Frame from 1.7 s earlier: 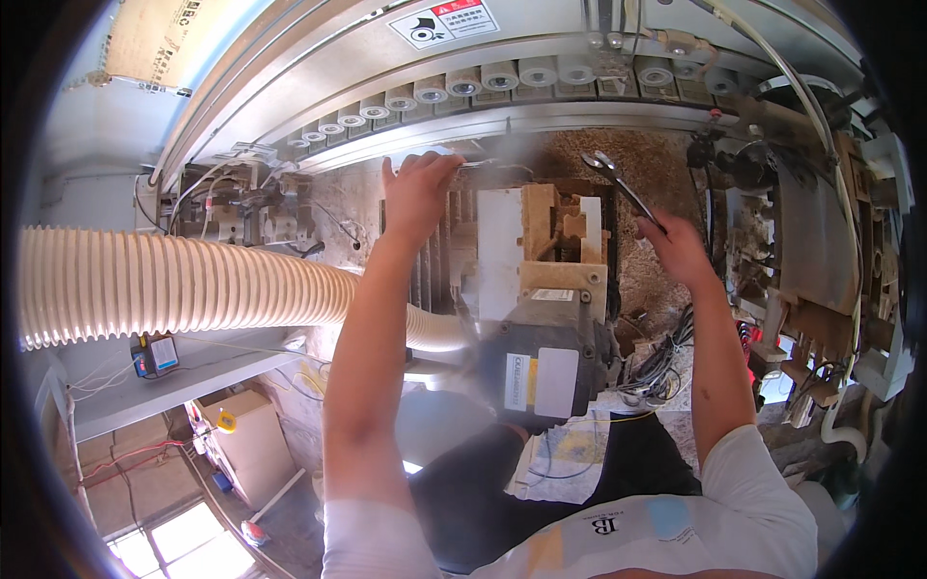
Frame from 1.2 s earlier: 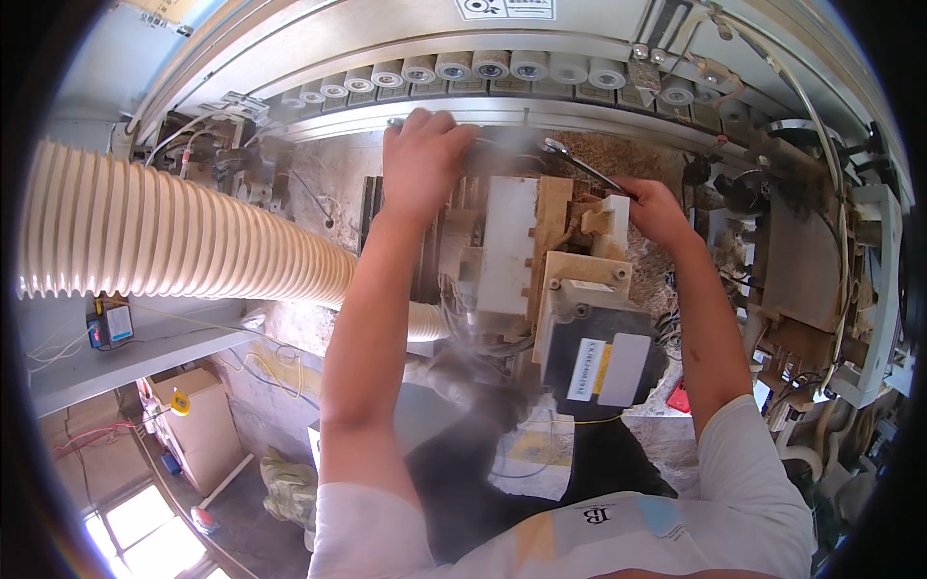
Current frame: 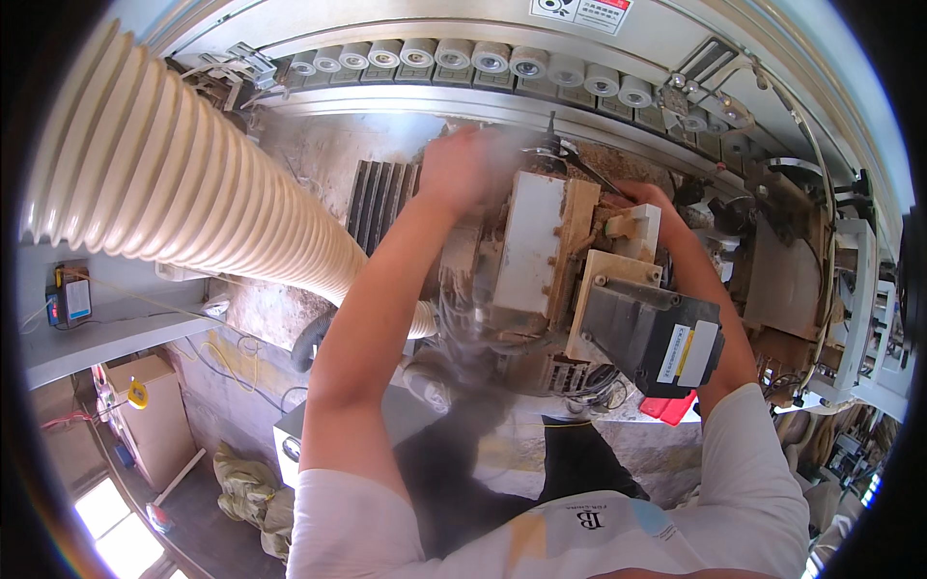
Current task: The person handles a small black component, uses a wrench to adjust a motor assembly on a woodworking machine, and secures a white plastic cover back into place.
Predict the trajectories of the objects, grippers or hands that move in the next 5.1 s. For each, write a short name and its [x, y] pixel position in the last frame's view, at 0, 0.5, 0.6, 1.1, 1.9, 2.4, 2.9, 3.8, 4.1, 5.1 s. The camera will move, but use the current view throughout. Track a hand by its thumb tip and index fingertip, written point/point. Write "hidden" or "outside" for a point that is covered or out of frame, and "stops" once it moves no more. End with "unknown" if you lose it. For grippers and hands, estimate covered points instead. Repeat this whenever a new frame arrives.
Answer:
smaller silver wrench: [475, 145] [473, 141] [472, 141] [472, 138] [477, 129] [480, 125] [492, 133] [487, 130] [500, 133] [507, 136]
larger silver wrench: [594, 174] [595, 172] [596, 171] [609, 163] [609, 153] [612, 153] [616, 156] [642, 156] [643, 154] [612, 134]
left hand: [505, 157]/[514, 145] [514, 152]/[519, 142] [514, 153]/[519, 142] [503, 152]/[509, 142] [508, 153]/[516, 140] [505, 151]/[511, 150] [492, 120]/[475, 105] [453, 71]/[465, 83] [476, 64]/[489, 83] [523, 74]/[535, 81]
right hand: [608, 204]/[606, 194] [603, 191]/[600, 181] [609, 191]/[606, 179] [636, 186]/[632, 167] [633, 171]/[626, 152] [645, 168]/[635, 149] [647, 179]/[633, 155] [726, 163]/[701, 161] [728, 142]/[712, 164] [688, 83]/[693, 129]

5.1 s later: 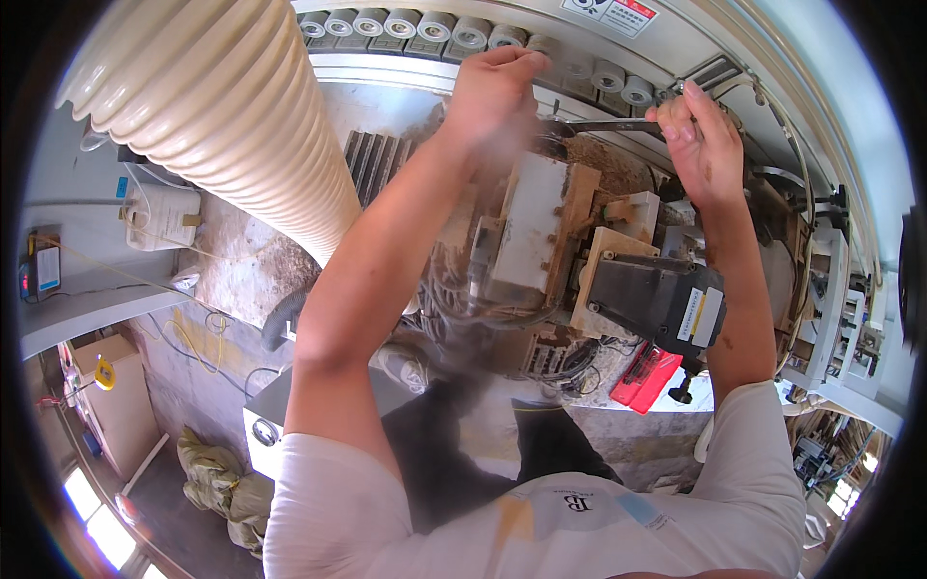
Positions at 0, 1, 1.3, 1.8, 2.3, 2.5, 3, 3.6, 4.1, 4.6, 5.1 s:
smaller silver wrench: [519, 116] [516, 104] [494, 111] [490, 116] [493, 120] [491, 121] [488, 125] [490, 128] [455, 107] [470, 116] [475, 67]
larger silver wrench: [620, 126] [667, 152] [638, 159] [617, 157] [601, 162] [607, 172] [590, 157] [592, 152] [581, 152] [577, 162] [632, 189]
left hand: [543, 60]/[552, 68] [487, 23]/[488, 43] [449, 53]/[454, 70] [461, 73]/[463, 90] [452, 71]/[459, 83] [440, 72]/[454, 82] [443, 89]/[450, 97] [445, 101]/[453, 109] [435, 96]/[438, 110] [434, 87]/[443, 106] [510, 42]/[497, 41]
right hand: [696, 91]/[695, 131] [731, 152]/[712, 154] [700, 174]/[685, 172] [676, 171]/[664, 167] [650, 176]/[639, 177] [647, 167]/[628, 186] [605, 163]/[617, 197] [614, 162]/[632, 194] [609, 169]/[621, 192] [601, 174]/[608, 204] [647, 220]/[626, 250]

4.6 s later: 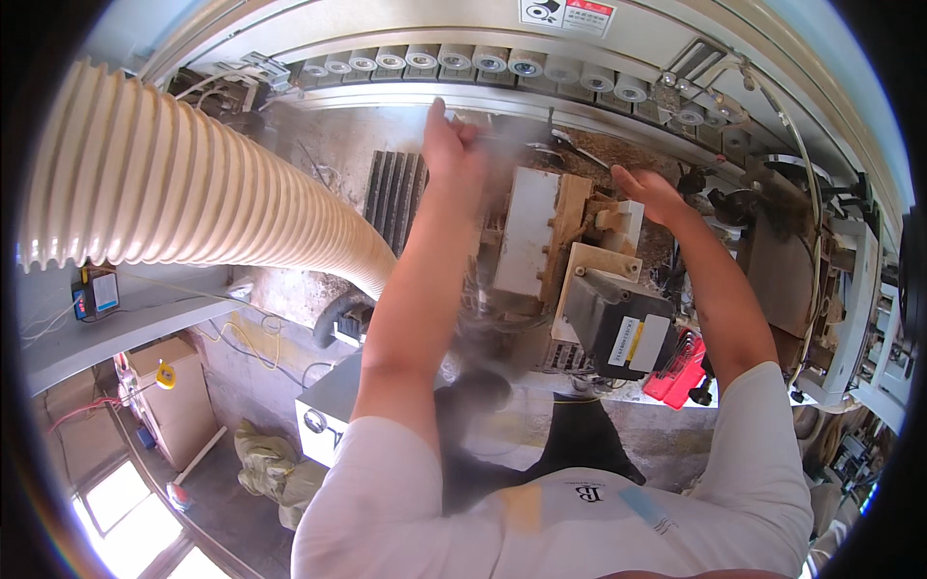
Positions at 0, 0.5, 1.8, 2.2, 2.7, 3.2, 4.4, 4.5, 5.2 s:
smaller silver wrench: [471, 132] [439, 106] [432, 528] [356, 498] [370, 446] [366, 491] hidden hidden hidden
larger silver wrench: [591, 158] [644, 183] [434, 521] [359, 493] [372, 438] [370, 489] hidden hidden hidden
left hand: [434, 108]/[444, 126] [464, 77]/[459, 73] [477, 567]/[464, 532] [386, 500]/[388, 496] [372, 458]/[367, 447] [348, 484]/[340, 480] [667, 447]/[676, 434] [662, 449]/[674, 438] [686, 492]/[704, 480]
right hand: [612, 170]/[626, 198] [658, 215]/[642, 246] [494, 563]/[490, 551] [461, 574]/[442, 563] [581, 427]/[577, 411] [654, 322]/[644, 325] [661, 284]/[659, 283] [666, 293]/[666, 294] [638, 307]/[634, 307]

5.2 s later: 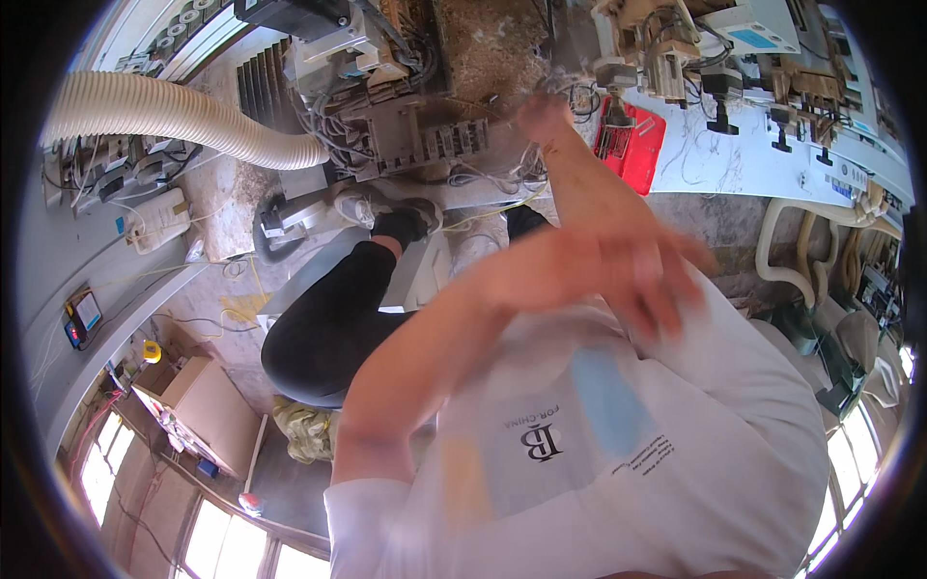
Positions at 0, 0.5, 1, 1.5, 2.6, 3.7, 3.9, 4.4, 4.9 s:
white plastic dust cover with black brush: [300, 216] [300, 216] [300, 216] [300, 216] [292, 211] [365, 48] [402, 9] [461, 20] [420, 30]
left hand: [586, 176]/[629, 172] [528, 143]/[526, 120] [485, 141]/[482, 143] [200, 269]/[192, 249] [319, 224]/[305, 208] [254, 186]/[220, 150] [321, 178]/[270, 133] [365, 158]/[302, 106] [334, 170]/[294, 97]
right hand: [544, 92]/[536, 90] [516, 113]/[503, 116] [498, 135]/[469, 153] [529, 137]/[527, 126] [525, 159]/[529, 152] outside outside outside [563, 22]/outside

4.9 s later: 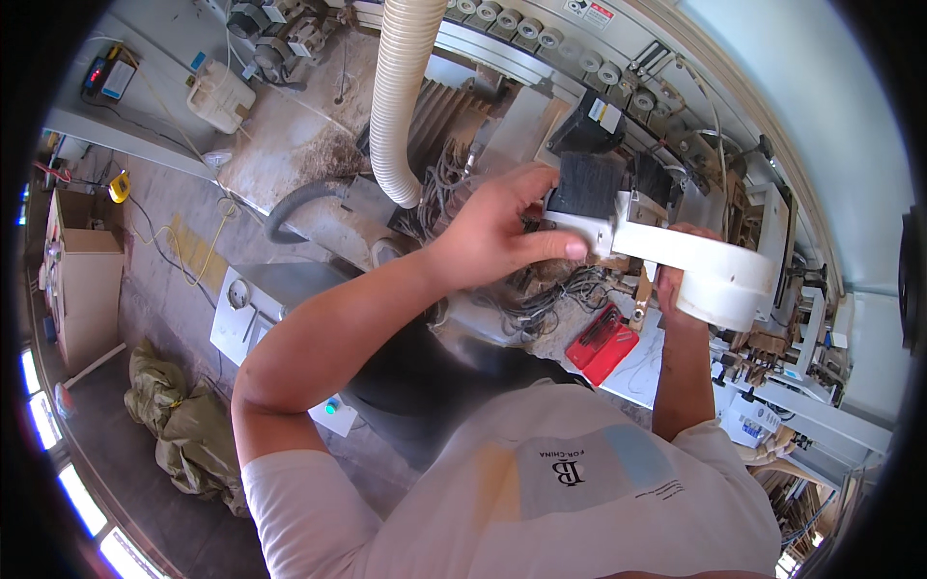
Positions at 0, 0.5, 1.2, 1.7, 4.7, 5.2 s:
white plastic dust cover with black brush: [663, 243] [652, 242] [632, 280] [574, 276] [564, 80] [571, 86]
left hand: [578, 263]/[568, 196] [568, 251]/[553, 176] [553, 251]/[567, 222] [529, 278]/[555, 240] [559, 89]/[574, 77] [562, 93]/[565, 81]
right hand: [690, 272]/[679, 242] [693, 272]/[683, 236] [657, 289]/[649, 261] [585, 283]/[594, 247] unknown

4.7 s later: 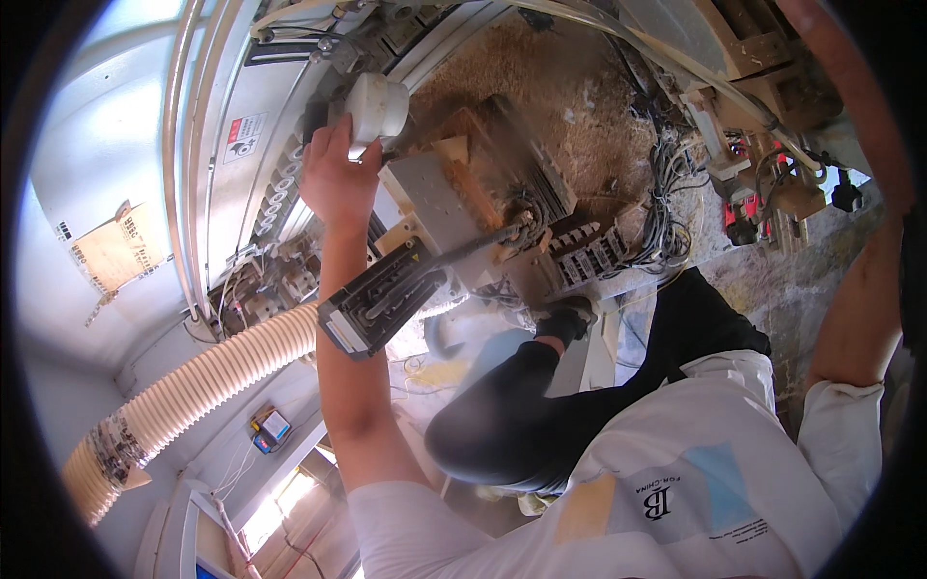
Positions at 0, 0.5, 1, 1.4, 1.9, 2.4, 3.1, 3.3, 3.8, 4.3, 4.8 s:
white plastic dust cover with black brush: [368, 110] [376, 103] [389, 99] [395, 96] [391, 103] [355, 113] [349, 105] [350, 113] [345, 121] [355, 112] [363, 116]
left hand: [374, 137]/[355, 116] [379, 135]/[360, 131] [387, 131]/[372, 119] [396, 122]/[380, 116] [347, 142]/[358, 137] [358, 120]/[386, 115] [366, 105]/[397, 104] [370, 104]/[398, 101] [347, 96]/[385, 83] [359, 117]/[389, 105] [363, 128]/[390, 116]

